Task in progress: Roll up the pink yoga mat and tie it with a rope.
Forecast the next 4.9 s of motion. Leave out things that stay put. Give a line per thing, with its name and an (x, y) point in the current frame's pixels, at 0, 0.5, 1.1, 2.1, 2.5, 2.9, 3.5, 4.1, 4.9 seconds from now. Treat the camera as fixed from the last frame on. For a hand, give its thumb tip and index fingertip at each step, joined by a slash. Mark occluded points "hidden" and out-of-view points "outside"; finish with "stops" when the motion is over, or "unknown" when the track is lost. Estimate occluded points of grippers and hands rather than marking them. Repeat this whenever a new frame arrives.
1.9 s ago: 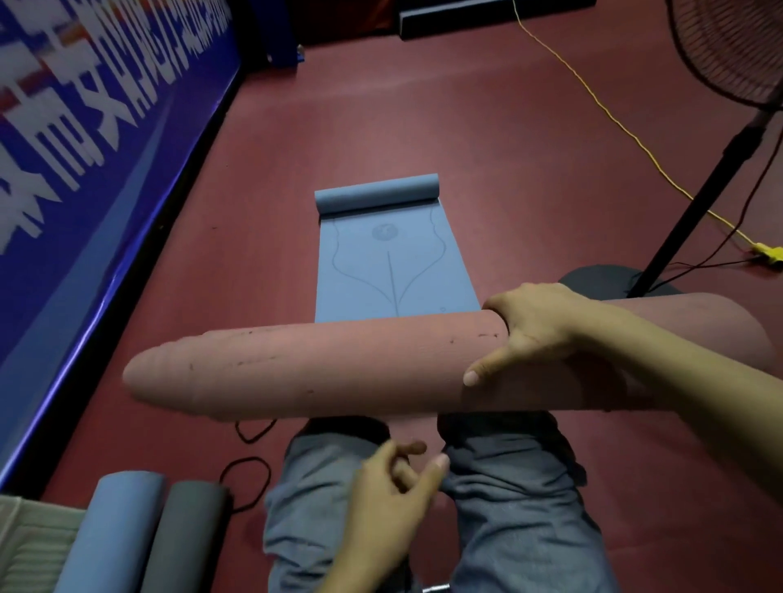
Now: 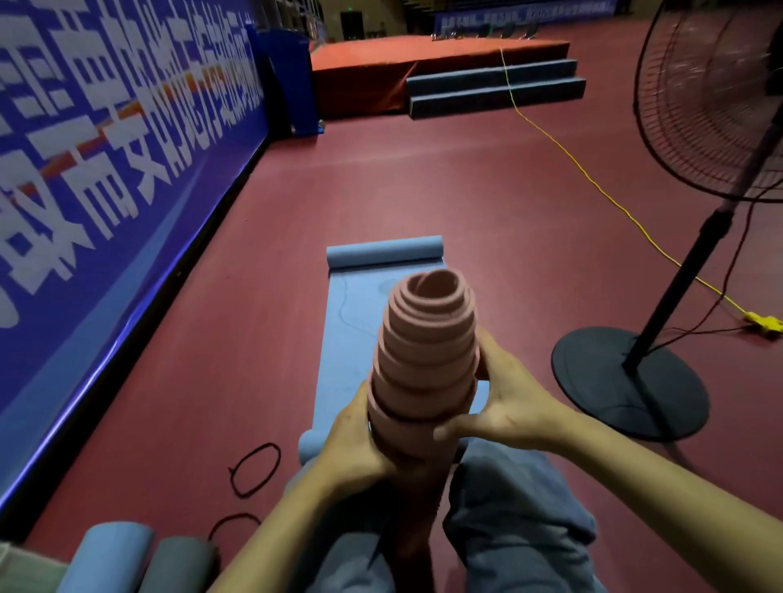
pink yoga mat: (422, 403) (436, 431) (416, 457) (438, 465) (432, 481) (426, 484) (424, 469) (421, 462) (421, 477)
left hand: (418, 458)/(402, 372) (407, 460)/(397, 396) (372, 382)/(378, 408) (337, 426)/(346, 446) (376, 424)/(378, 442) (377, 432)/(384, 439) (371, 435)/(377, 445) (365, 438)/(371, 443) (363, 431)/(359, 457)
right hand: (429, 430)/(432, 323) (407, 360)/(405, 281) (363, 404)/(362, 322) (424, 402)/(464, 369) (413, 434)/(433, 383) (388, 452)/(407, 365) (397, 438)/(411, 367) (418, 493)/(390, 373) (402, 512)/(393, 379)

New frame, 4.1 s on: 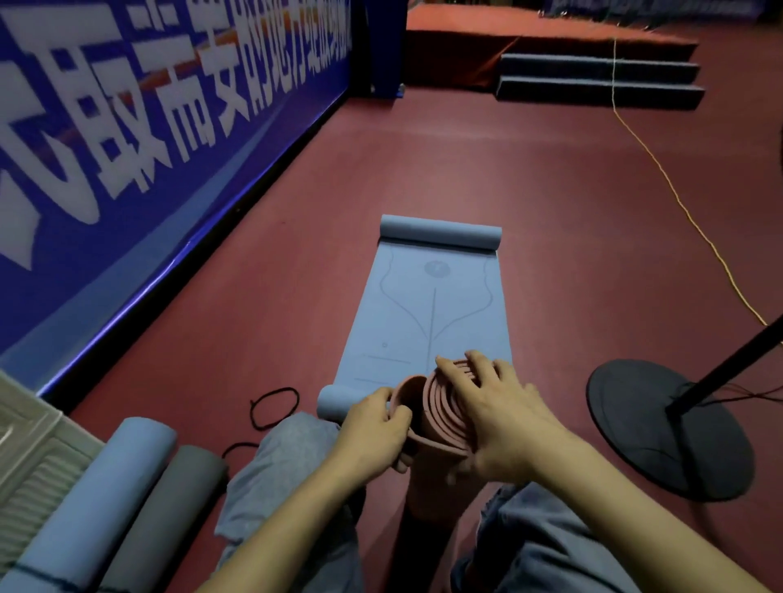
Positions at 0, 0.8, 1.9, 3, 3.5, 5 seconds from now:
pink yoga mat: (440, 446) (437, 460) (490, 510) (490, 510) (490, 510) (415, 440)
black rope loop: (240, 449) (240, 449) (246, 434) (313, 426) (365, 368) (422, 481)
left hand: (398, 410)/(403, 416) (397, 402)/(387, 426) (286, 427)/(289, 440) (288, 407)/(282, 417) (360, 376)/(363, 376) (386, 481)/(412, 376)
right hand: (442, 478)/(438, 352) (425, 492)/(441, 359) (429, 362)/(428, 377) (371, 362)/(371, 364) (386, 390)/(403, 406) (467, 488)/(441, 378)

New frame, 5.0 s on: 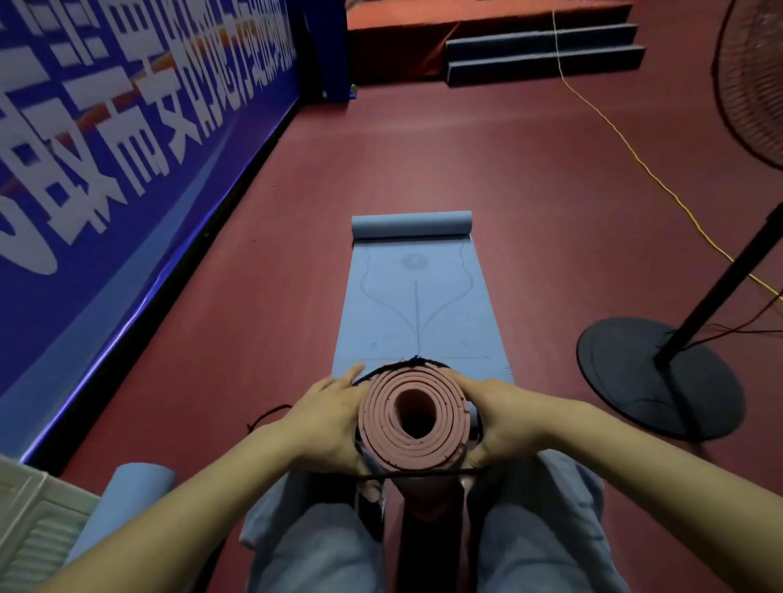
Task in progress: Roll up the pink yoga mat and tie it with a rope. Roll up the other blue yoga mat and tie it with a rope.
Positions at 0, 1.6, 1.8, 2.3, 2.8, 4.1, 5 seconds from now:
pink yoga mat: (416, 434) hidden (417, 445) (363, 304) (195, 518) (226, 564) (226, 564)
black rope loop: (418, 472) hidden (428, 488) (362, 372) (206, 526) hidden hidden

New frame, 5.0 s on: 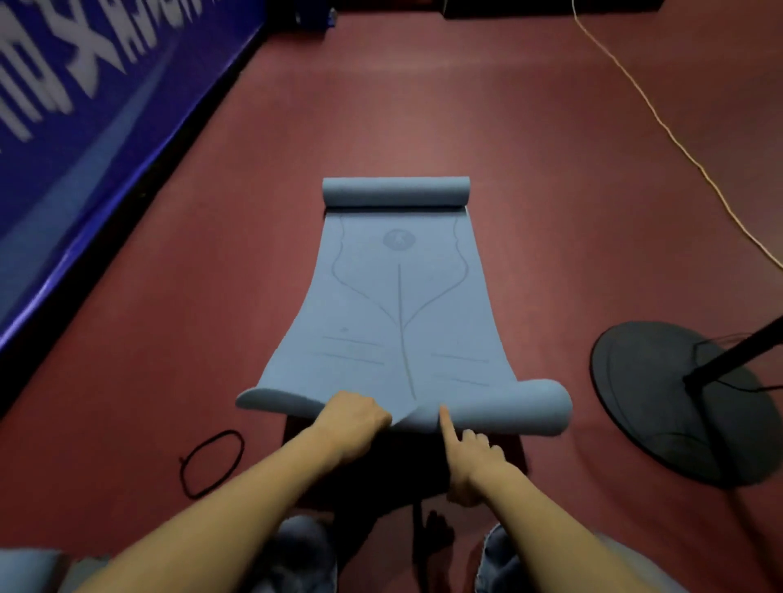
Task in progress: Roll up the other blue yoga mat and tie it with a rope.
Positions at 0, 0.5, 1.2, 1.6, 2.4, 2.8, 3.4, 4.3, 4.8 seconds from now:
blue yoga mat with line markings: (401, 312) outside hidden hidden hidden hidden hidden hidden hidden
left hand: (362, 418)/(373, 417) outside/(271, 569) unknown
right hand: (457, 483)/(448, 404) (538, 549)/(549, 534) unknown

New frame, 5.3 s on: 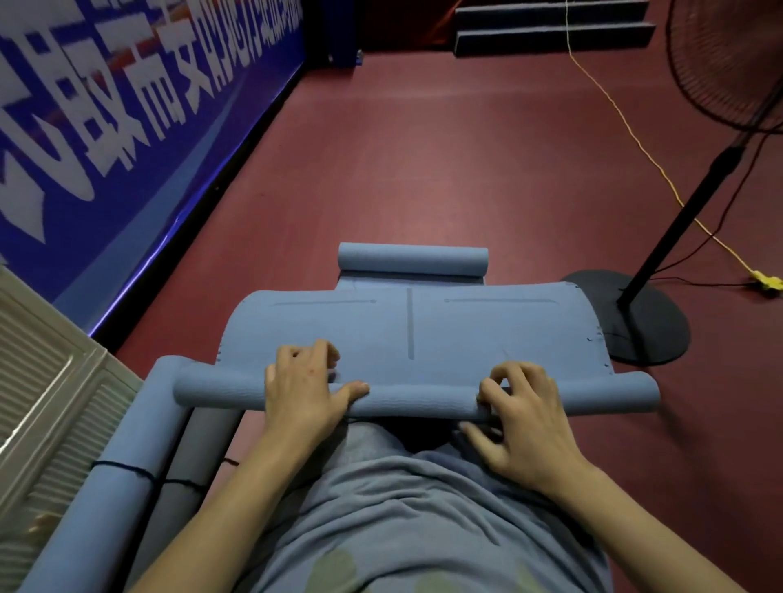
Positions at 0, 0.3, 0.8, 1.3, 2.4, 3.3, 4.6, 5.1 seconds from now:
blue yoga mat with line markings: (410, 336) (412, 340) (412, 330) (413, 328) (414, 328) (417, 330) (416, 327) (418, 323)
left hand: (365, 378)/(338, 365) (361, 390)/(352, 397) (367, 388)/(353, 391) (369, 353)/(354, 375) (393, 389)/(360, 377) (391, 361)/(344, 377) (406, 399)/(377, 361) (398, 343)/(379, 341)
right hand: (469, 421)/(494, 409) (463, 432)/(491, 405) (460, 406)/(488, 401) (477, 373)/(488, 387) (452, 395)/(481, 386) (473, 364)/(489, 372) (455, 360)/(476, 358) (459, 336)/(478, 337)

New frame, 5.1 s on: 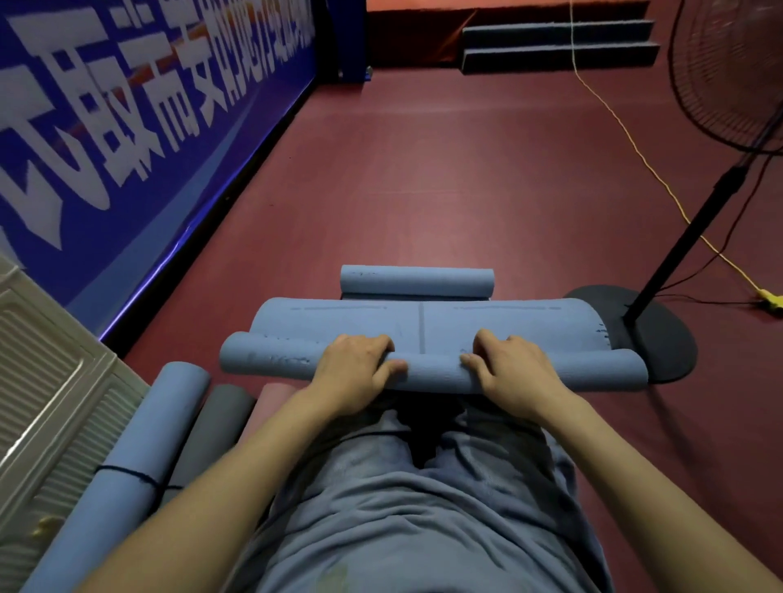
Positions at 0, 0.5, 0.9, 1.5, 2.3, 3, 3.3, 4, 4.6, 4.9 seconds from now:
blue yoga mat with line markings: (422, 336) (421, 351) (421, 358) (423, 348) (425, 334) (425, 358) (426, 354) (427, 348) (425, 343) (428, 335)
left hand: (402, 357)/(384, 354) (405, 382)/(390, 383) (409, 393)/(386, 393) (412, 414)/(382, 377) (420, 353)/(377, 360) (421, 397)/(392, 379) (419, 380)/(392, 373) (422, 362)/(401, 364) (388, 405)/(394, 356) (405, 385)/(396, 343)
right hand: (463, 351)/(482, 351) (463, 427)/(491, 391) (462, 432)/(488, 410) (465, 376)/(488, 373) (473, 344)/(490, 354) (473, 397)/(500, 397) (475, 399)/(489, 388) (447, 418)/(483, 365) (465, 405)/(475, 358) (455, 395)/(471, 348)

